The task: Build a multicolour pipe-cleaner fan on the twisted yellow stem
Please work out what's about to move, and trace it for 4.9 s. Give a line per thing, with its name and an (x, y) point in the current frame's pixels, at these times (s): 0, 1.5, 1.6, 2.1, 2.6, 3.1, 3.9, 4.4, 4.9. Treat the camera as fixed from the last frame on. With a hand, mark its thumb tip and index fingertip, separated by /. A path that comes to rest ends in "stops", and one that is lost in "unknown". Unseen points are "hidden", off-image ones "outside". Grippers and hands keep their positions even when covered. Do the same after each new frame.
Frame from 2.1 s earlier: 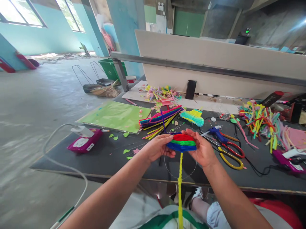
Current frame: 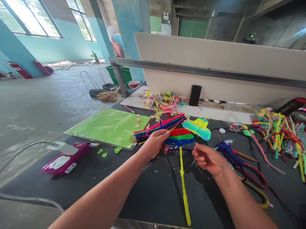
multicolour pipe-cleaner fan on yellow stem: (180, 138) (187, 142) (187, 142) (186, 141) (186, 141) (186, 141) (183, 143) (185, 143) (186, 142)
left hand: (171, 132)/(172, 136) (174, 145)/(176, 137) (174, 145)/(176, 137) (174, 143)/(175, 136) (173, 140)/(175, 137) (174, 143)/(176, 136) (179, 149)/(179, 134) (177, 149)/(177, 129) (176, 147)/(178, 130)
right hand: (195, 144)/(197, 151) (199, 143)/(199, 143) (199, 143)/(199, 143) (198, 144)/(198, 149) (198, 144)/(199, 146) (199, 144)/(199, 145) (195, 147)/(196, 147) (196, 146)/(198, 147) (197, 144)/(199, 146)

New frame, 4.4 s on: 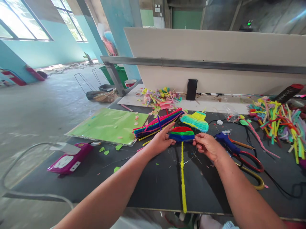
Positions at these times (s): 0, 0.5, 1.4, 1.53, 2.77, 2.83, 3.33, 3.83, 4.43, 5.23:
multicolour pipe-cleaner fan on yellow stem: (182, 135) (183, 134) (184, 146) (185, 151) (186, 154) (186, 154) (185, 156) (191, 144) (183, 131) (190, 118)
purple pipe cleaner: (160, 123) (160, 123) (160, 123) (160, 123) (167, 110) (173, 106) (157, 115) (175, 133) (157, 120) (147, 123)
left hand: (175, 142)/(175, 123) (174, 140)/(175, 124) (171, 148)/(180, 134) (171, 148)/(180, 136) (167, 120)/(168, 116) (169, 117)/(170, 114) (161, 132)/(162, 127) (183, 140)/(182, 141) (173, 128)/(172, 128) (161, 123)/(167, 120)
right hand: (194, 137)/(196, 138) (194, 136)/(197, 137) (194, 143)/(196, 149) (196, 147)/(199, 155) (202, 131)/(197, 132) (202, 132)/(196, 133) (189, 147)/(190, 146) (200, 136)/(199, 134) (201, 132)/(197, 130) (193, 138)/(191, 134)

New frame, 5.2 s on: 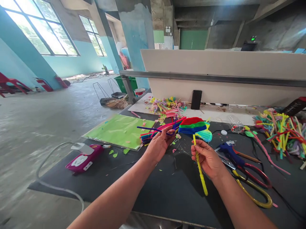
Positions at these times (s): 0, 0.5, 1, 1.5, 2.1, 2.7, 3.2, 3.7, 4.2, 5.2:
multicolour pipe-cleaner fan on yellow stem: (193, 127) (190, 128) (185, 131) (194, 128) (187, 131) (184, 133) (184, 135) (197, 131) (187, 133) (186, 133)
purple pipe cleaner: (155, 130) (179, 143) (185, 145) (192, 143) (194, 137) (193, 140) (203, 171) (216, 138) (208, 143) (206, 139)
left hand: (167, 130)/(172, 127) (178, 140)/(184, 139) (179, 141)/(184, 141) (175, 137)/(177, 138) (185, 149)/(188, 145) (188, 150)/(188, 150) (191, 166)/(200, 164) (184, 156)/(187, 156) (186, 147)/(192, 148) (185, 147)/(187, 149)
right hand: (195, 146)/(194, 142) (194, 147)/(193, 141) (192, 150)/(191, 142) (196, 146)/(198, 139) (192, 148)/(192, 141) (190, 150)/(189, 144) (190, 150)/(187, 147) (200, 144)/(196, 143) (194, 147)/(191, 144) (195, 147)/(190, 145)

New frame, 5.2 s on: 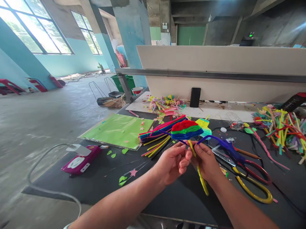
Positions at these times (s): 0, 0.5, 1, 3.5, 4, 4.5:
multicolour pipe-cleaner fan on yellow stem: (186, 131) (189, 131) (187, 131) (184, 152) (189, 153) (190, 151)
purple pipe cleaner: (207, 137) (202, 134) (196, 143) (177, 142) (195, 139) (195, 144)
left hand: (186, 146)/(188, 148) (191, 152)/(191, 151) (181, 143)/(185, 141) (195, 162)/(188, 162) (188, 165)/(186, 162) (191, 161)/(189, 163)
right hand: (195, 146)/(190, 143) (195, 144)/(192, 142) (194, 145)/(191, 143) (178, 147)/(181, 139) (194, 143)/(198, 148) (193, 134)/(195, 141)

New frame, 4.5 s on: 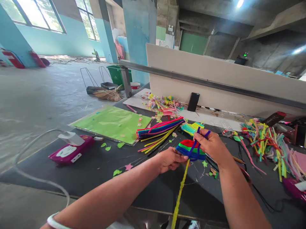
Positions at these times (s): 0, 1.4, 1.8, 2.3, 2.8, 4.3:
multicolour pipe-cleaner fan on yellow stem: (190, 150) (183, 140) (182, 140) (182, 141) (183, 140) (180, 137)
purple pipe cleaner: (196, 144) (188, 142) (185, 144) (182, 144) (177, 144) (187, 153)
left hand: (190, 159)/(186, 161) (184, 149)/(183, 151) (184, 149)/(181, 150) (184, 150)/(181, 150) (185, 150)/(180, 151) (183, 147)/(179, 148)
right hand: (195, 134)/(196, 141) (193, 144)/(196, 137) (190, 145)/(191, 147) (188, 145)/(190, 147) (186, 144)/(186, 144) (189, 144)/(185, 144)

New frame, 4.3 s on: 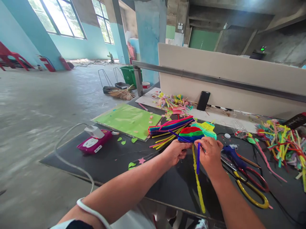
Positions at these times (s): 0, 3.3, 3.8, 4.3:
multicolour pipe-cleaner fan on yellow stem: (191, 135) (185, 133) (186, 135) (186, 127)
purple pipe cleaner: (197, 151) (147, 117) stops
blue pipe cleaner: hidden hidden (184, 177) (200, 175)
left hand: (193, 145)/(189, 146) (176, 130)/(180, 131) (181, 134)/(181, 135) (176, 128)/(174, 130)

